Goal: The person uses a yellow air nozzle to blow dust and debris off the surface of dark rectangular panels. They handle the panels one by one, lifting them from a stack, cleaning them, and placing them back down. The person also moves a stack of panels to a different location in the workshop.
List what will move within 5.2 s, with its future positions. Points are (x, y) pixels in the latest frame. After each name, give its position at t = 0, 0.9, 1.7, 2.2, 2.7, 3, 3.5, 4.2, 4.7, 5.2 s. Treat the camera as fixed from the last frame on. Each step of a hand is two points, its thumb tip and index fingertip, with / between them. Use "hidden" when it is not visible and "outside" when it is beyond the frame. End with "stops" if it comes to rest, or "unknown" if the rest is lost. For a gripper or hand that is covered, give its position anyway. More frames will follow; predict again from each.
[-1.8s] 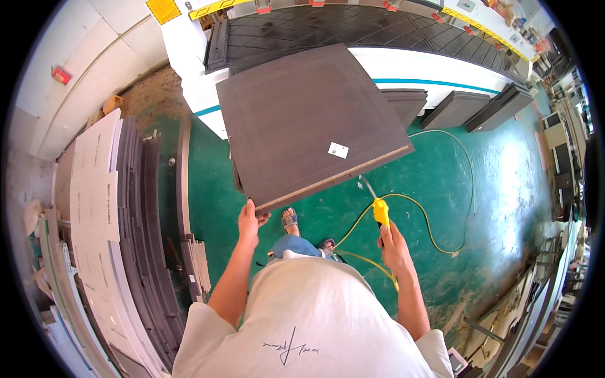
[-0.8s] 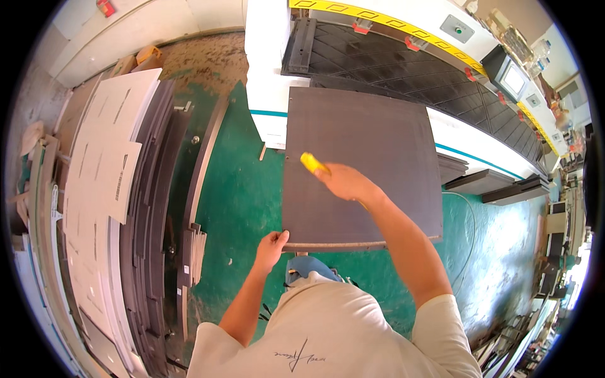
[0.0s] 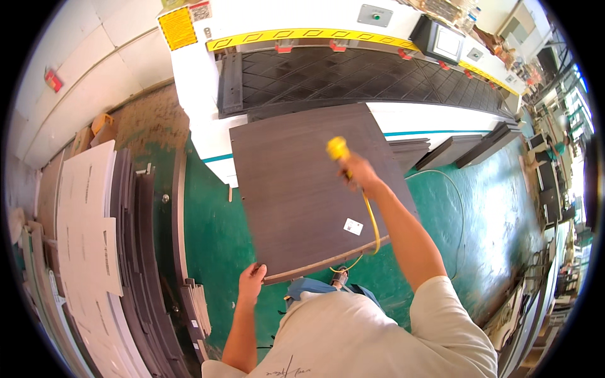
yellow air blow gun with hose: (338, 150) (412, 262) (405, 195) (385, 163) (393, 286) (401, 290) (407, 241) (393, 279) (298, 208) (240, 269)
left hand: (264, 266)/(263, 263) (317, 261)/(318, 232) (299, 264)/(308, 240) (305, 265)/(314, 239) (296, 263)/(308, 237) (304, 267)/(314, 236) (305, 268)/(317, 237) (316, 265)/(326, 243) (326, 247)/(326, 238) (255, 268)/(241, 268)
right hand: (341, 161)/(338, 160) (419, 273)/(412, 262) (408, 204)/(408, 197) (386, 176)/(385, 166) (405, 288)/(394, 291) (408, 294)/(401, 302) (412, 242)/(402, 256) (405, 277)/(397, 286) (306, 223)/(304, 218) (406, 36)/(406, 33)

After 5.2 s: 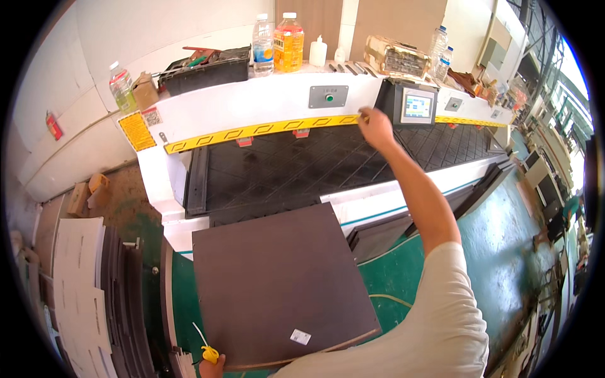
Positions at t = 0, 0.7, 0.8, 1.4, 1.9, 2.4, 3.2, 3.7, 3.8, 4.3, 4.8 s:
dark brown panel with white label: (276, 283) (290, 275) stops
yellow air blow gun with hose: (210, 354) (198, 356) (195, 341) (205, 334) (205, 337) (217, 330) (215, 320) (226, 372) (227, 375) (222, 363) (235, 371)
small metal scraper blade: (363, 115) (344, 110) (322, 153) (323, 171) (323, 182) (231, 227) (221, 291) hidden hidden hidden (393, 283)
left hand: (223, 356)/(212, 353) (209, 353)/(205, 359) (205, 339)/(204, 344) (213, 331)/(213, 339) (214, 333)/(212, 341) (223, 328)/(223, 336) (220, 317)/(223, 321) (235, 370)/(237, 370) (236, 372)/(237, 372) (236, 360)/(238, 364) (252, 368)/(244, 371)
right hand: (359, 118)/(360, 113) (351, 111)/(355, 112) (327, 151)/(328, 152) (228, 239)/(229, 241) (322, 182)/(326, 181) (233, 228)/(235, 228) (225, 290)/(225, 288) (268, 342)/(266, 341) (273, 361)/(271, 360) (298, 349)/(298, 348) (397, 281)/(396, 279)

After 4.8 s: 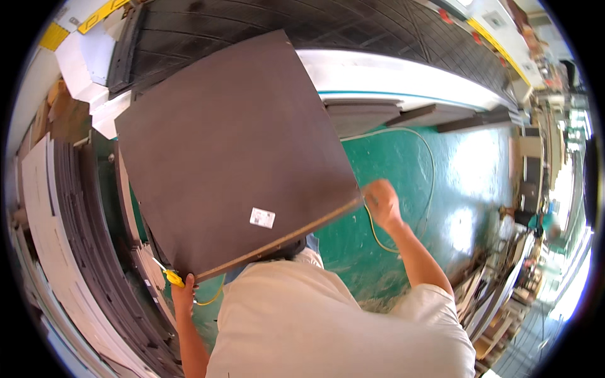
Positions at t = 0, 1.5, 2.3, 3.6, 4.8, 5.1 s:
dark brown panel with white label: (236, 156) (240, 156) (225, 163) (225, 163) (232, 156) (222, 298)
yellow air blow gun with hose: (174, 278) (174, 279) (177, 288) (122, 224) (160, 262) (101, 345)
small metal scraper blade: (362, 196) hidden hidden (277, 213) (363, 197) (456, 298)
left hand: (190, 274)/(184, 276) (188, 273)/(186, 276) (189, 287)/(190, 283) (134, 234)/(134, 245) (175, 268)/(167, 260) (113, 350)/(110, 330)
right hand: (367, 195)/(367, 192) (375, 221)/(371, 219) (239, 258)/(238, 257) (278, 222)/(279, 216) (364, 197)/(361, 195) (464, 298)/(461, 282)

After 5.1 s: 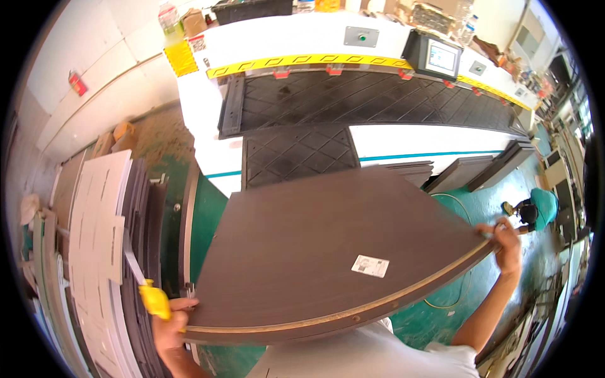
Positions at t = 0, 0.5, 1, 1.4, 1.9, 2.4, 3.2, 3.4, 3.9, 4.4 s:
dark brown panel with white label: (331, 246) (292, 124) (308, 196) (302, 200) (303, 188) (290, 201) (288, 204) (293, 206) (310, 200) (315, 191)
yellow air blow gun with hose: (155, 301) (175, 140) (223, 200) (221, 235) (246, 288) (255, 323) (285, 353) (302, 366) (305, 349) (304, 291)
small metal scraper blade: (493, 232) (406, 102) (366, 150) (338, 140) (302, 129) (224, 167) (259, 275) (266, 277) (334, 249) (393, 219)
left hand: (171, 308)/(179, 291) (190, 137)/(189, 156) (229, 205)/(225, 216) (235, 238)/(230, 245) (263, 280)/(254, 286) (266, 311)/(263, 314) (294, 347)/(294, 346) (310, 359)/(312, 357) (315, 340)/(316, 340) (316, 279)/(317, 285)
right hand: (497, 224)/(491, 221) (408, 96)/(403, 95) (363, 150)/(363, 153) (315, 127)/(315, 129) (303, 129)/(304, 129) (226, 170)/(228, 169) (262, 271)/(261, 272) (272, 273)/(271, 273) (392, 228)/(391, 229) (402, 214)/(397, 211)

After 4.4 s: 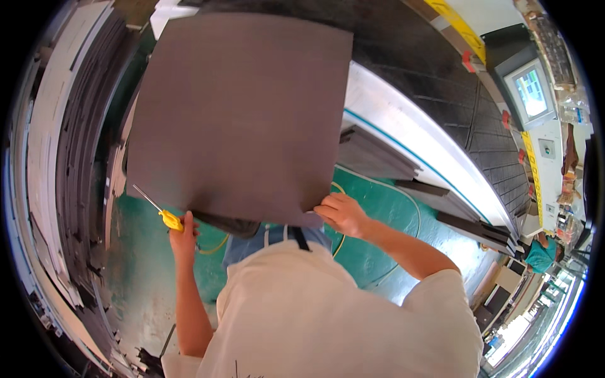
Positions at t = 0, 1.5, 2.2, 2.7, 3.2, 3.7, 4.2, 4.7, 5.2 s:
dark brown panel with white label: (241, 113) (229, 123) (207, 132) (223, 117) (238, 106) (241, 103) stops
yellow air blow gun with hose: (171, 220) (179, 236) (191, 284) (158, 238) (205, 259) (205, 130) (218, 182) (169, 145) (238, 155)
small metal scraper blade: (310, 211) (301, 222) (310, 215) (317, 209) (295, 202) (357, 121) hidden hidden hidden
left hand: (188, 214)/(191, 219) (188, 241)/(186, 242) (196, 289)/(181, 281) (166, 247)/(164, 256) (208, 275)/(192, 271) (201, 144)/(192, 161) (223, 190)/(205, 197) (179, 140)/(195, 162) (161, 198)/(165, 173)
right hand: (326, 213)/(322, 208) (299, 227)/(300, 223) (165, 184)/(167, 182) (308, 209)/(309, 205) (291, 205)/(293, 201) (352, 118)/(354, 119) unknown

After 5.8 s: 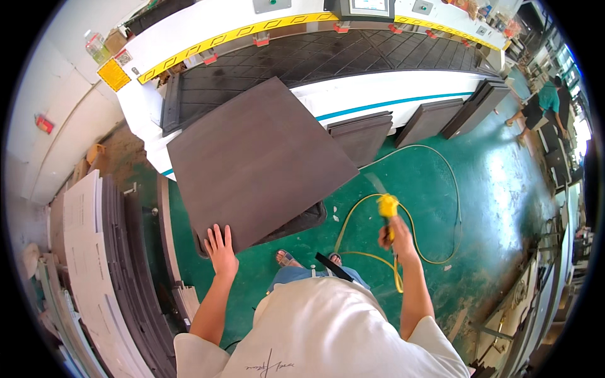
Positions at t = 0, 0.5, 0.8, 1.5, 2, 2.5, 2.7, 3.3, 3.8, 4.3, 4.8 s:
dark brown panel with white label: (257, 161) (273, 171) (216, 156) (215, 197) (245, 214) (239, 213) (251, 215) (352, 194) (451, 180) (458, 176) (454, 153)
yellow air blow gun with hose: (388, 208) (363, 255) (359, 231) (334, 263) (355, 262) (329, 235) (349, 240) (436, 230) (498, 234) (509, 211) (497, 153)
left hand: (227, 252)/(226, 227) (245, 302)/(233, 269) (110, 277)/(91, 244) (138, 256)/(146, 265) (180, 274)/(187, 281) (174, 265)/(181, 270) (188, 269)/(189, 275) (276, 223)/(269, 228) (415, 155)/(401, 160) (429, 155)/(420, 160) (425, 153)/(419, 162)
right hand: (391, 219)/(384, 228) (377, 262)/(361, 277) (370, 251)/(356, 268) (349, 263)/(343, 271) (358, 265)/(353, 257) (328, 246)/(325, 246) (348, 249)/(345, 248) (431, 236)/(427, 237) (491, 231)/(489, 232) (502, 208)/(500, 208) (493, 155)/(492, 156)

